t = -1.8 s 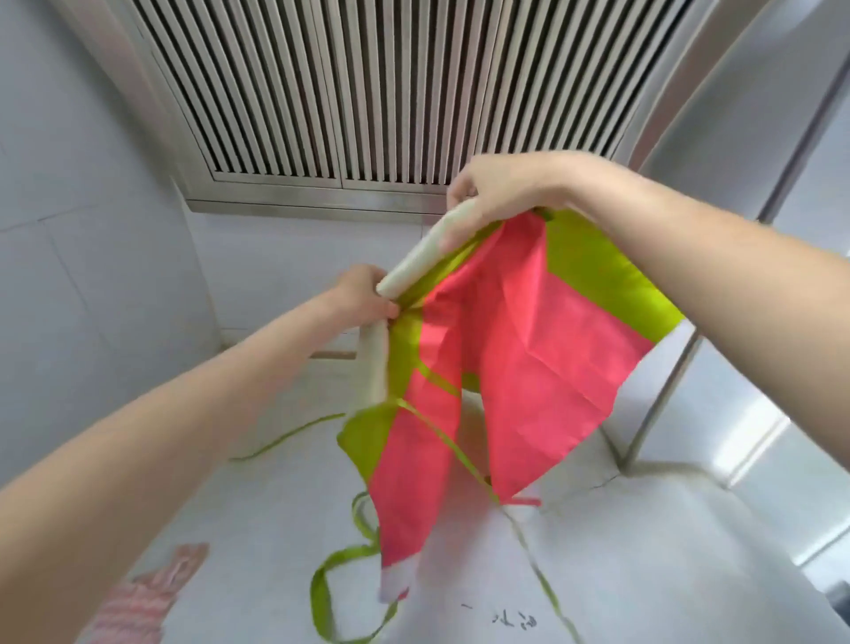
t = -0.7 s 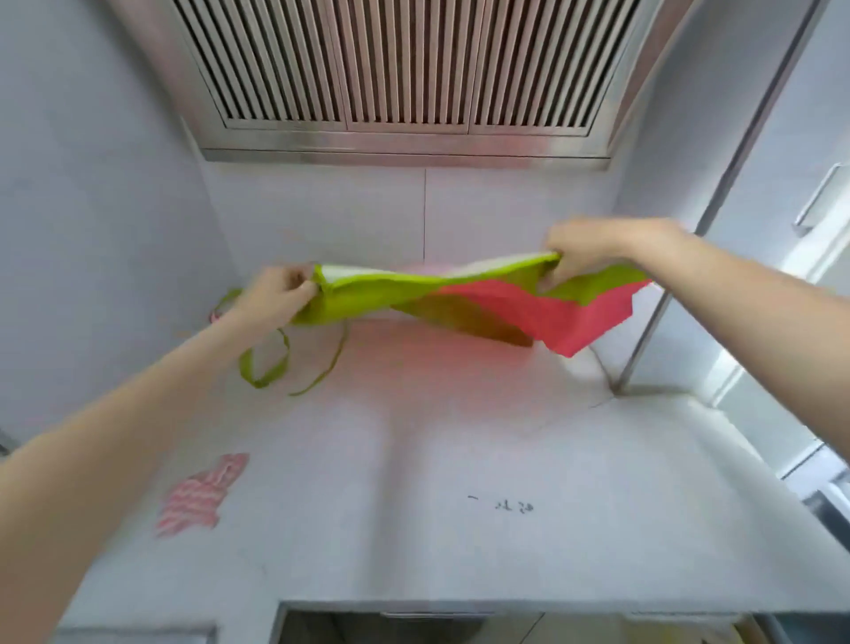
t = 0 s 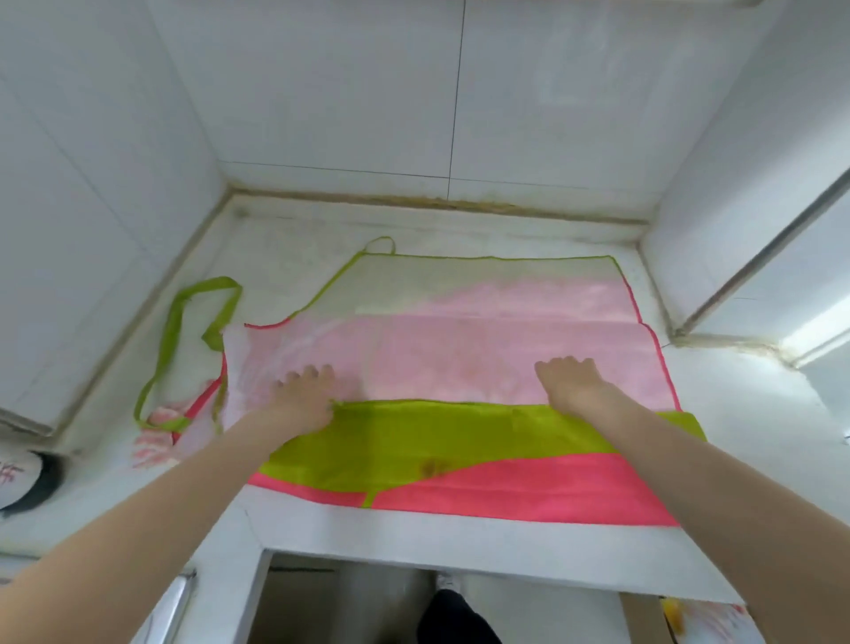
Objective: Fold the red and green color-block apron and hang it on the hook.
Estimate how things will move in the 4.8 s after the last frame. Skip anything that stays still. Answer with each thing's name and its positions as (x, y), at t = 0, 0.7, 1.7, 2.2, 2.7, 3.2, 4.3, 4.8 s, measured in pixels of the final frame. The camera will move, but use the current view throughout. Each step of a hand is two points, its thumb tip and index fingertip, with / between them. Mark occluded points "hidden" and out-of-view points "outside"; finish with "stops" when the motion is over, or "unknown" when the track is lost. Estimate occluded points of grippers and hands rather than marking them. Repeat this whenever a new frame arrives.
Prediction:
red and green apron: (452, 392) (464, 379) (466, 404) (430, 406) (435, 409) (425, 401) (436, 394) (441, 354)
left hand: (328, 401)/(325, 375) (417, 280)/(431, 259) (417, 380)/(419, 365) (375, 385)/(364, 378) (327, 383)/(361, 358) (343, 413)/(334, 384) (314, 405)/(313, 414) (357, 310)/(363, 288)
right hand: (559, 388)/(544, 378) (510, 282)/(503, 251) (554, 398)/(555, 394) (397, 354)/(372, 350) (524, 381)/(532, 378) (326, 392)/(321, 386) (517, 475)/(503, 454) (508, 324)/(506, 324)

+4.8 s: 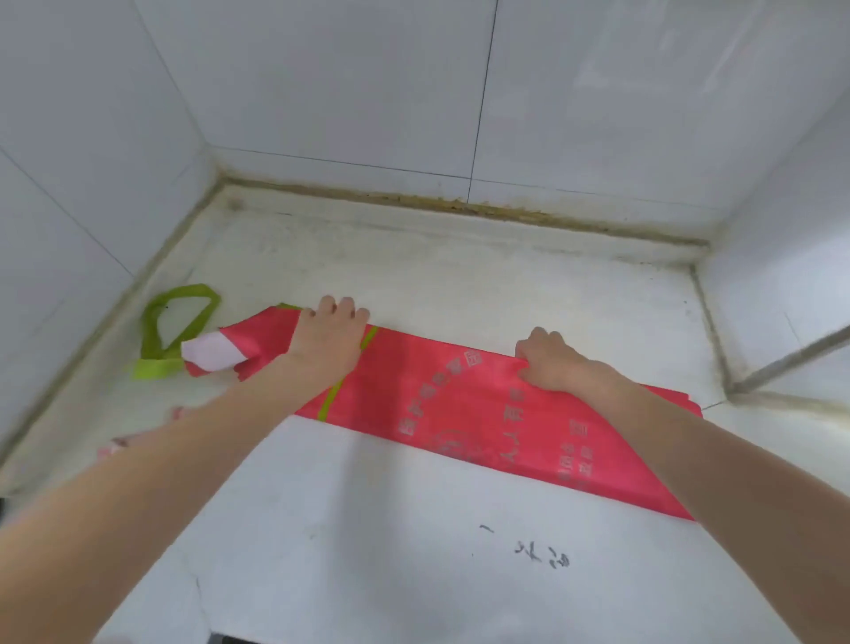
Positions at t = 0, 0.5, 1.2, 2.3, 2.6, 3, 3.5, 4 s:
red and green apron: (445, 396) (449, 428) (478, 411) (476, 406) (431, 383) (391, 368) (388, 401) (384, 416)
left hand: (348, 339)/(358, 311) (395, 354)/(424, 321) (427, 374)/(424, 315) (419, 379)/(432, 316) (366, 321)/(364, 267) (378, 382)/(373, 362) (349, 476)/(348, 441) (399, 566)/(384, 540)
right hand: (528, 364)/(525, 362) (527, 447)/(539, 451) (387, 268)/(386, 262) (373, 188)/(399, 172) (406, 354)/(392, 311) (375, 296)/(381, 266) (442, 466)/(470, 468) (478, 503)/(472, 476)

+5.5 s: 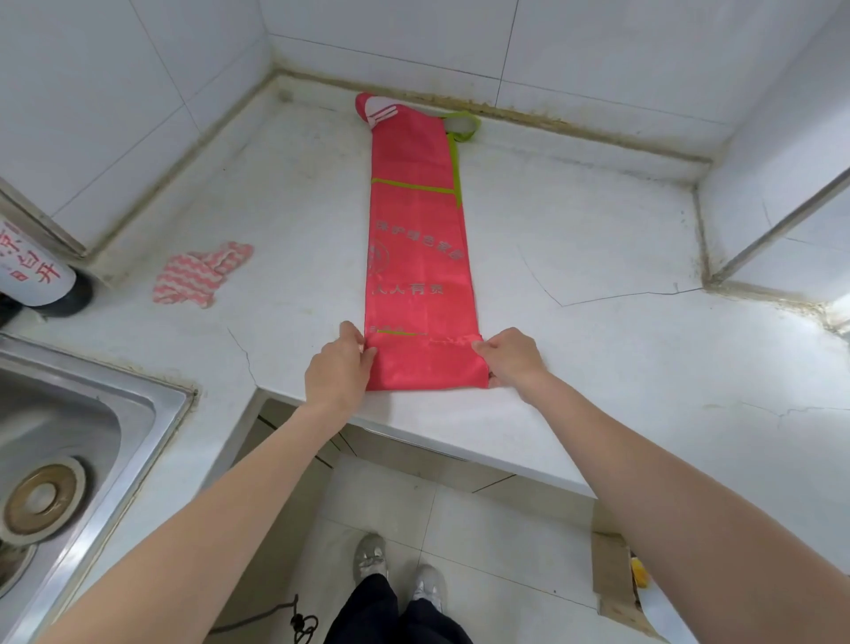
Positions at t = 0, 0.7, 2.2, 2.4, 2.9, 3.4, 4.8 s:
red and green apron: (418, 266) (411, 253) (414, 235) (414, 246) (417, 252) (418, 267) (421, 296)
left hand: (364, 346)/(354, 339) (397, 384)/(392, 360) (353, 319)/(367, 307) (361, 305)/(357, 309) (373, 334)/(397, 293) (369, 315)/(364, 319) (371, 329)/(373, 287)
right hand: (473, 343)/(489, 363) (444, 376)/(442, 324) (467, 331)/(454, 313) (464, 308)/(466, 332) (450, 313)/(469, 291) (457, 325)/(452, 329) (467, 327)/(482, 334)

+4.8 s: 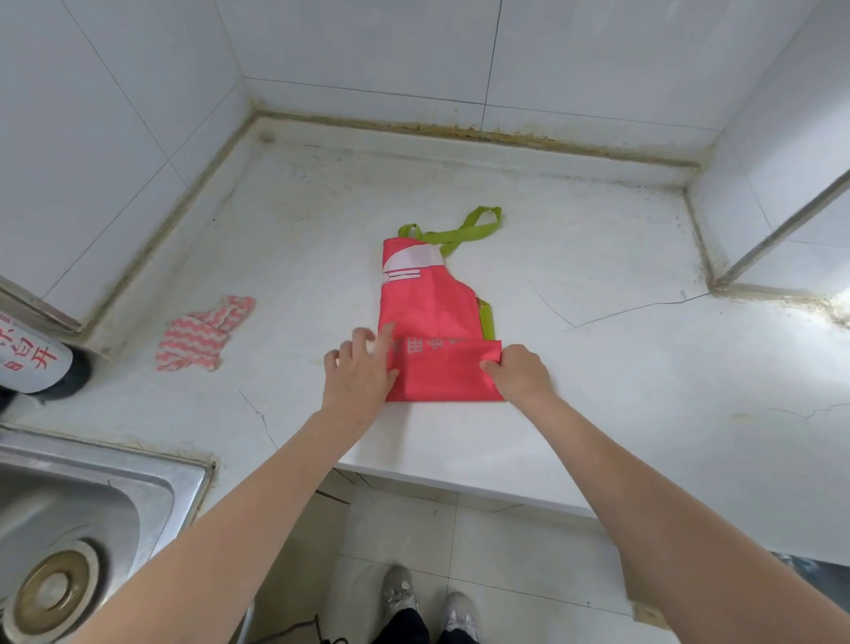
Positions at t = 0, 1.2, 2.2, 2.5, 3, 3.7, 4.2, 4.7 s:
red and green apron: (434, 335) (418, 332) (437, 338) (432, 319) (419, 252) (428, 61) (472, 160) (579, 130)
left hand: (388, 374)/(385, 331) (418, 378)/(412, 319) (421, 335)/(409, 309) (417, 329)/(413, 303) (406, 256)/(395, 238) (415, 76)/(429, 77) (453, 157)/(464, 143) (537, 115)/(578, 92)
right hand: (484, 361)/(500, 365) (459, 374)/(442, 331) (448, 255)/(442, 263) (457, 210)/(465, 218) (500, 181)/(505, 122) outside/(562, 6) (499, 108)/(497, 119) (600, 3)/(556, 58)

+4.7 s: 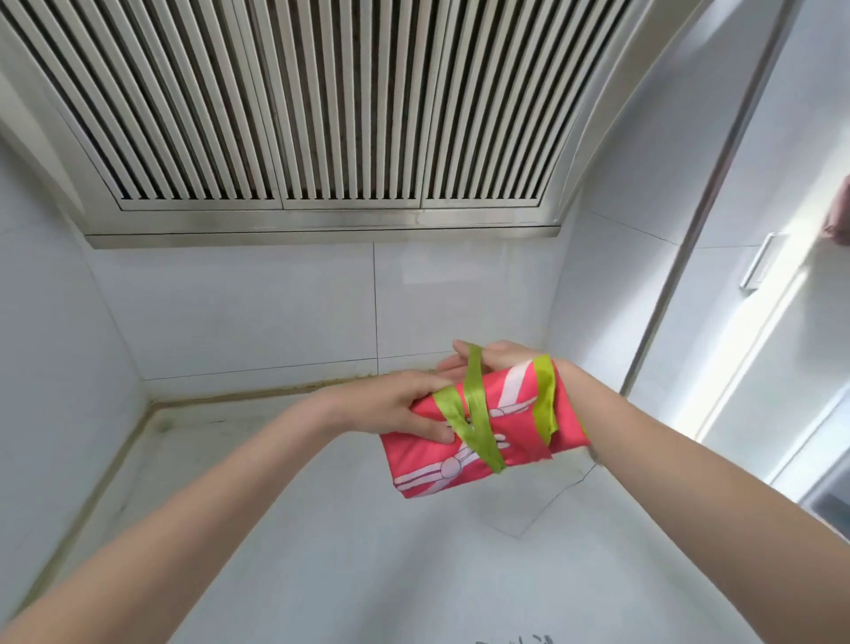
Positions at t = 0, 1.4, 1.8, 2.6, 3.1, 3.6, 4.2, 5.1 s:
red and green apron: (481, 428) (505, 416) (493, 335) (469, 318) (508, 329) (804, 285) outside outside
left hand: (454, 435)/(477, 418) (470, 364)/(476, 358) (443, 348)/(425, 352) (462, 308)/(473, 308) (554, 330)/(563, 357) (772, 253)/(805, 286) outside outside
right hand: (462, 345)/(442, 368) (455, 392)/(452, 371) (508, 303)/(523, 290) (476, 298)/(504, 298) (550, 310)/(555, 298) (814, 193)/(833, 216) outside outside

